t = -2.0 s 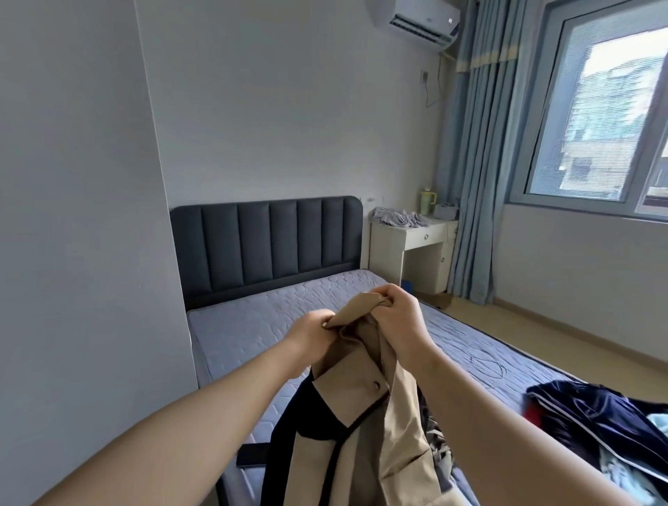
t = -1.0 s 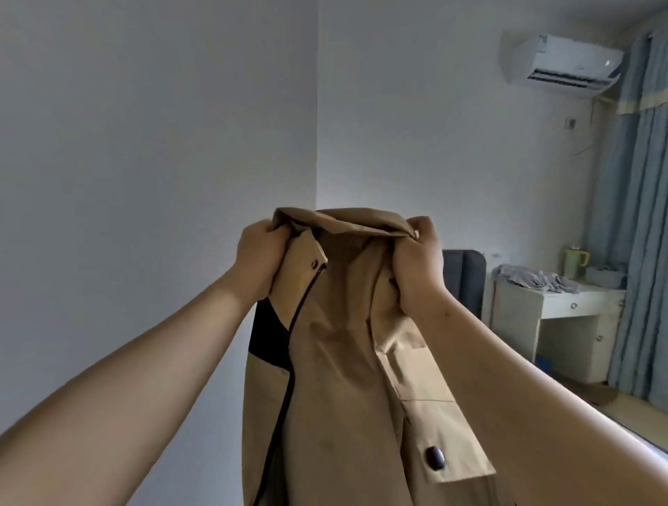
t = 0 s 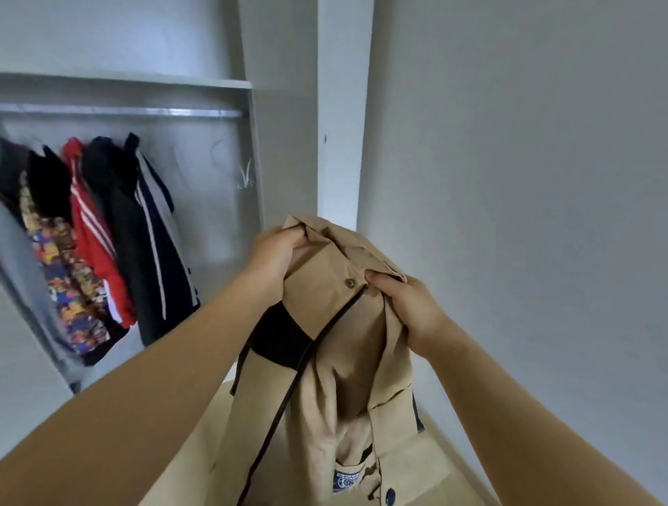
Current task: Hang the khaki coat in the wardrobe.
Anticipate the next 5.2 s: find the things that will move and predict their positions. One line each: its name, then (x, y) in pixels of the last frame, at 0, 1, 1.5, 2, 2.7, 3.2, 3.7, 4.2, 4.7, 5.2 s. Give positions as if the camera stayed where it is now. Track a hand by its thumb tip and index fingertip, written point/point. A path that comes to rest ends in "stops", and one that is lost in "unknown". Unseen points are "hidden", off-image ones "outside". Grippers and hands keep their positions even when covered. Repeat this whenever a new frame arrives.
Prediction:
khaki coat with black panels: (329, 370) (123, 266) (91, 239) (89, 220) (88, 170) (80, 172) (68, 175) (80, 197) (117, 234) (141, 243)
white wire hanger: hidden hidden (142, 169) (142, 169) (142, 169) (138, 159) (123, 157) (132, 156) (154, 200) (168, 217)
left hand: (309, 226)/(313, 231) (120, 237)/(76, 211) (41, 225)/(31, 218) (35, 164)/(49, 168) (61, 126)/(70, 124) (56, 126)/(61, 126) (42, 131)/(53, 129) (55, 143)/(69, 145) (87, 163)/(109, 177) (149, 180)/(148, 183)
right hand: (365, 275)/(361, 276) (98, 219)/(96, 221) (73, 183)/(70, 186) (110, 188)/(113, 186) (125, 168)/(130, 160) (137, 163)/(133, 167) (128, 167)/(127, 173) (138, 169)/(134, 178) (156, 220)/(170, 222) (149, 212)/(152, 208)

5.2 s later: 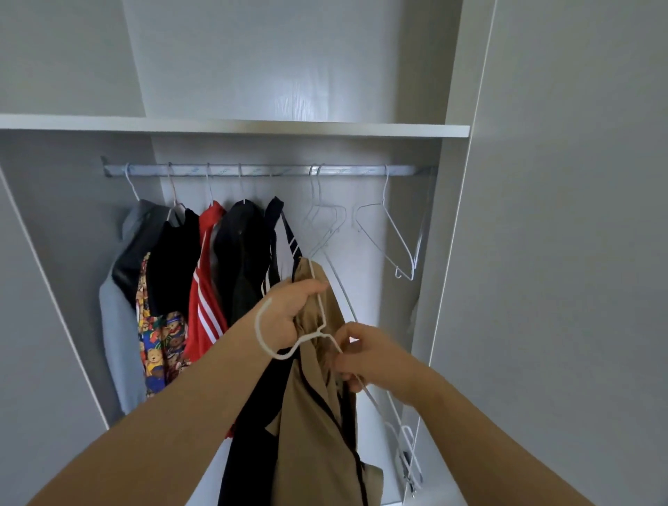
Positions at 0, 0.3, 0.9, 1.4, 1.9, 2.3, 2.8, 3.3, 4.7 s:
khaki coat with black panels: (303, 417) (295, 388) (222, 376) (200, 393) (248, 387) (265, 398) (266, 360) (231, 352) (246, 365)
white wire hanger: (350, 360) (362, 336) (341, 361) (322, 357) (322, 330) (333, 336) (333, 258) (301, 250) (250, 258)
left hand: (330, 286)/(327, 291) (301, 264)/(299, 270) (216, 243)/(217, 242) (172, 254)/(179, 265) (276, 277)/(291, 277) (296, 322)/(306, 290) (284, 244)/(285, 223) (222, 218)/(229, 197) (185, 255)/(184, 266)
right hand: (326, 360)/(333, 355) (361, 294)/(363, 329) (353, 325)/(360, 355) (333, 315)/(326, 334) (300, 319)/(289, 318) (317, 315)/(309, 321) (339, 332)/(344, 330) (323, 388)/(312, 397) (299, 262)/(313, 272)

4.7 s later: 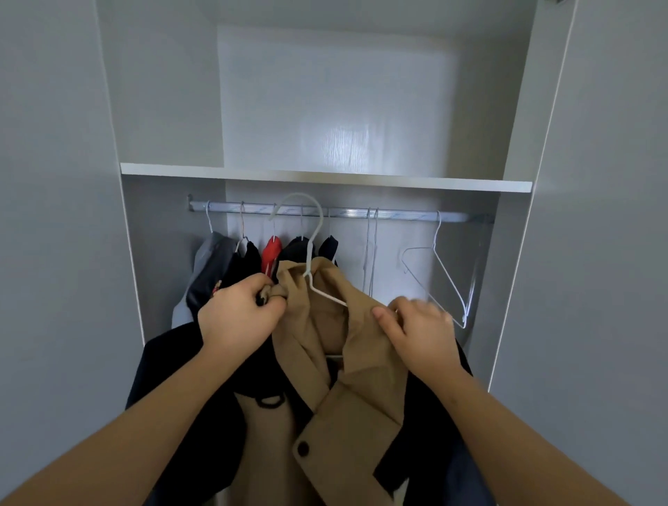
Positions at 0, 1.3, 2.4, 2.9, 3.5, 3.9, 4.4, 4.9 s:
khaki coat with black panels: (318, 402) (365, 412) (394, 453) (414, 439) (350, 335) (351, 282) (349, 281) (345, 289)
white wire hanger: (322, 297) (398, 321) (423, 366) (419, 322) (361, 259) (359, 227) (353, 229) (351, 227)
left hand: (273, 291)/(272, 301) (376, 444)/(384, 434) (359, 354)/(359, 347) (332, 338)/(340, 337) (328, 279)/(335, 274) (334, 266)/(334, 261) (334, 266)/(338, 255) (336, 273)/(338, 268)
right hand: (372, 307)/(382, 317) (423, 332)/(417, 345) (451, 377)/(444, 390) (429, 371)/(418, 365) (363, 296)/(359, 295) (362, 256)/(354, 255) (354, 252)/(352, 254) (361, 266)/(357, 262)

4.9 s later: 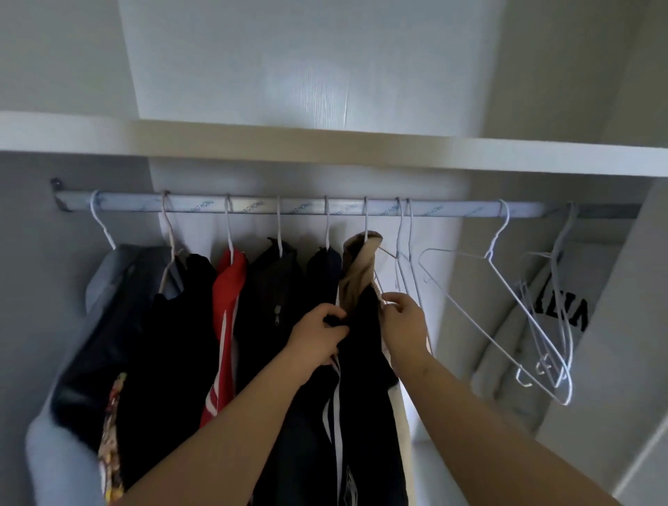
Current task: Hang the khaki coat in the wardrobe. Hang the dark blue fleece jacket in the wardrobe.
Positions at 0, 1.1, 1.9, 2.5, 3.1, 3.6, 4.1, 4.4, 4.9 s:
khaki coat with black panels: (371, 365) outside stops

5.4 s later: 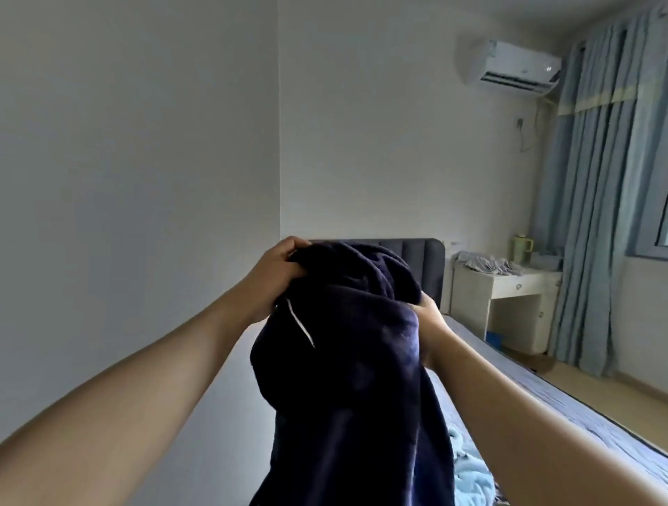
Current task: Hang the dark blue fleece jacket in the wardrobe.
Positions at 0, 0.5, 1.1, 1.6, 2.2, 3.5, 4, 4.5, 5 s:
dark blue fleece jacket: (350, 376) (157, 407) outside hidden hidden hidden hidden hidden hidden
left hand: (310, 270)/(320, 254) (126, 334)/(133, 292) outside unknown
right hand: (382, 303)/(380, 301) (164, 274)/(155, 260) outside unknown

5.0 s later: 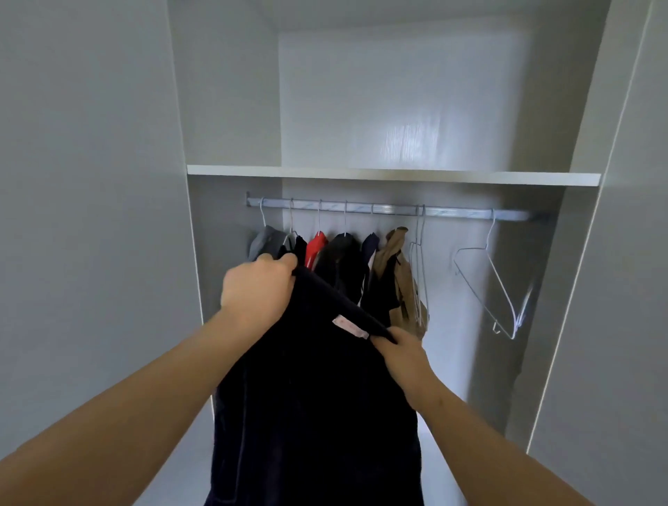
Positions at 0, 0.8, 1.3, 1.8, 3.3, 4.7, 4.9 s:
dark blue fleece jacket: (318, 402) (403, 326) (386, 299) (386, 304) (411, 383) (362, 374) (367, 380)
white wire hanger: (414, 271) (414, 271) (414, 271) (441, 273) (447, 314) (436, 387) (432, 387)
white wire hanger: (423, 273) (423, 273) (423, 273) (462, 266) stops
left hand: (289, 266)/(286, 257) (378, 250)/(387, 255) (368, 246)/(373, 245) (377, 248)/(382, 248) (403, 307)/(402, 313) (359, 300)/(360, 301) (373, 302)/(372, 305)
right hand: (371, 336)/(366, 343) (422, 291)/(416, 294) (409, 286)/(408, 274) (457, 289)/(448, 274) (464, 356)/(483, 364) (473, 355)/(486, 365) (463, 358)/(476, 368)

